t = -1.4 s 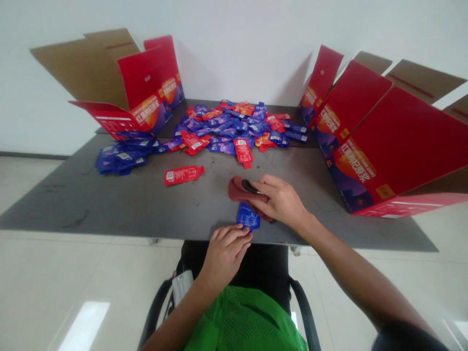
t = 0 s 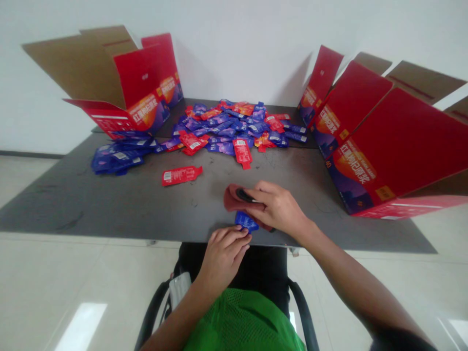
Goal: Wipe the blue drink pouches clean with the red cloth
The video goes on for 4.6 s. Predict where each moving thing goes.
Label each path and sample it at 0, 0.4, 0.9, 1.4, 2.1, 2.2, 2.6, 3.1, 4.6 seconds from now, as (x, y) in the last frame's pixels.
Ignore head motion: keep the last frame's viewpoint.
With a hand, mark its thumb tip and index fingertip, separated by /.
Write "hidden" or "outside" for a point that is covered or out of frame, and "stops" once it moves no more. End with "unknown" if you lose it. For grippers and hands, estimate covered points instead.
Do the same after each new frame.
red cloth with black trim: (240, 199) (245, 186) (247, 187) (246, 189) (241, 208) (247, 189) (241, 204) (242, 208) (283, 187)
left hand: (247, 245)/(253, 237) (247, 245)/(253, 237) (247, 244)/(253, 237) (247, 244)/(253, 237) (246, 245)/(252, 238) (247, 245)/(253, 237) (246, 245)/(252, 237) (246, 245)/(252, 238) (257, 245)/(255, 226)
right hand: (244, 206)/(240, 193) (249, 191)/(245, 180) (252, 194)/(248, 182) (249, 195)/(246, 183) (245, 213)/(240, 201) (250, 194)/(247, 184) (244, 208)/(240, 198) (244, 213)/(241, 200) (284, 188)/(283, 179)

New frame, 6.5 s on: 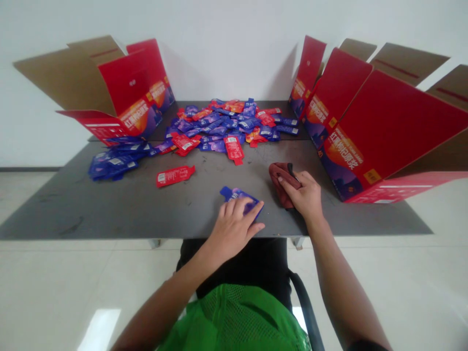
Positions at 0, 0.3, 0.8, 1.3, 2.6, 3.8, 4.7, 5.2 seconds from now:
red cloth with black trim: (283, 182) (282, 182) (228, 213) (230, 212) (228, 199) (242, 181) (231, 201) (231, 206)
blue drink pouch: (241, 200) (240, 205) (238, 194) (238, 195) (237, 215) (238, 207) (238, 215) (238, 194)
left hand: (262, 225)/(263, 203) (247, 233)/(249, 225) (235, 239)/(240, 231) stops
right hand: (282, 180)/(283, 176) (281, 181)/(283, 180) (232, 213)/(227, 203) (233, 216)/(229, 205) (234, 204)/(229, 193) (243, 186)/(241, 176) (236, 204)/(231, 194) (234, 210)/(230, 199)

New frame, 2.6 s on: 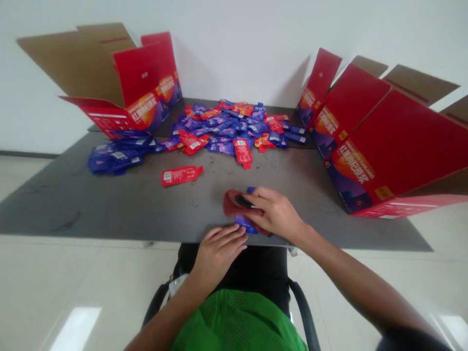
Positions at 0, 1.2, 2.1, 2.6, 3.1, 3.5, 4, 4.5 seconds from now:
red cloth with black trim: (238, 204) (252, 186) (241, 206) (241, 212) (279, 165) (285, 167) (284, 169) (280, 171)
blue drink pouch: (246, 221) (248, 212) (247, 221) (248, 199) (251, 211) (253, 213) (214, 188) (83, 157)
left hand: (245, 244)/(249, 239) (246, 244)/(249, 238) (245, 243)/(249, 238) (246, 243)/(249, 238) (255, 213)/(251, 208) (262, 209)/(249, 189) (214, 165)/(211, 172) (81, 151)/(80, 152)
right hand: (245, 210)/(240, 198) (253, 191)/(251, 180) (245, 210)/(241, 199) (244, 215)/(239, 204) (280, 166)/(280, 159) (284, 165)/(286, 158) (282, 166)/(283, 162) (279, 168)/(281, 167)

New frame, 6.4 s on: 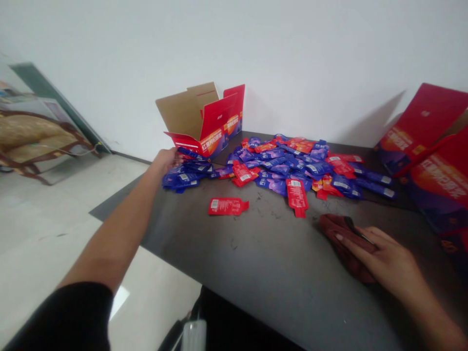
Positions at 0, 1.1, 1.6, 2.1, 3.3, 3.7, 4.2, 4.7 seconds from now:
blue drink pouch: (187, 152) (195, 158) (201, 162) hidden hidden hidden hidden hidden
blue drink pouch: hidden hidden hidden hidden (271, 184) (273, 183) (274, 217) (308, 295)
left hand: (178, 146)/(180, 150) (190, 159)/(197, 153) (199, 157)/(200, 159) (215, 156)/(212, 156) (276, 190)/(277, 182) (275, 186)/(273, 183) (279, 204)/(268, 213) (301, 294)/(300, 262)
right hand: (344, 239)/(345, 235) (343, 242)/(342, 235) (343, 243)/(340, 234) (341, 243)/(337, 229) (340, 244)/(334, 230) (341, 243)/(336, 228) (346, 241)/(339, 232) (350, 240)/(345, 236)

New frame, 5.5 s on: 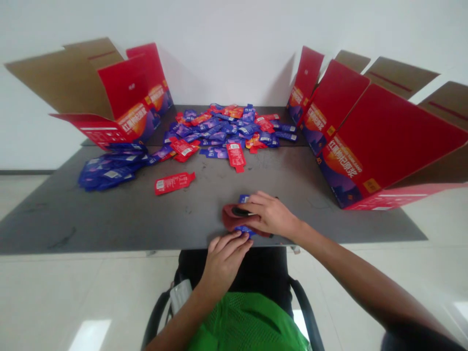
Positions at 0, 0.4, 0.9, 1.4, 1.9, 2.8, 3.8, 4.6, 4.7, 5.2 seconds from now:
red cloth with black trim: (237, 216) (233, 224) (235, 222) (239, 214) (247, 195) (240, 209) (243, 199) (245, 193) (234, 221) (234, 222)
blue drink pouch: (246, 227) (248, 204) (247, 203) (244, 225) (247, 216) (245, 224) (247, 219) (249, 218) (251, 201) (250, 202)
right hand: (243, 215)/(238, 204) (240, 220)/(235, 210) (239, 220)/(235, 209) (243, 214)/(239, 203) (249, 200)/(246, 189) (244, 211)/(240, 199) (246, 204)/(243, 192) (247, 200)/(244, 188) (242, 220)/(238, 207) (241, 221)/(237, 209)

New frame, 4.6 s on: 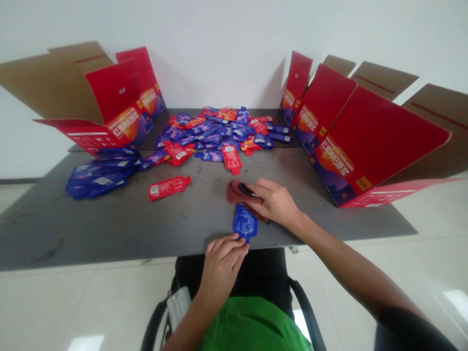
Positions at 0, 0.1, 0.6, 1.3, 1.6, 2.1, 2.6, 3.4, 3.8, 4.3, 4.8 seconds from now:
red cloth with black trim: (241, 195) (232, 224) (231, 224) (235, 225) (258, 178) (273, 174) (276, 174) (275, 174) (274, 177) (227, 226) (225, 227)
blue drink pouch: (246, 219) (248, 203) (247, 203) (248, 204) (247, 217) (247, 214) (247, 219) (234, 219) (237, 216) (234, 204) (232, 205)
left hand: (245, 250)/(250, 248) (245, 250)/(250, 248) (245, 249)/(250, 247) (245, 250)/(250, 248) (246, 250)/(251, 246) (247, 248)/(253, 226) (247, 250)/(255, 237) (235, 197)/(235, 190) (250, 250)/(250, 227) (237, 254)/(242, 243) (239, 251)/(241, 244)
right hand: (244, 202)/(240, 190) (240, 222)/(235, 209) (238, 223)/(234, 211) (239, 227)/(235, 215) (258, 179)/(257, 170) (274, 174)/(273, 166) (276, 172)/(275, 166) (275, 172)/(275, 170) (273, 174)/(273, 169) (234, 225)/(229, 213) (231, 220)/(226, 209)

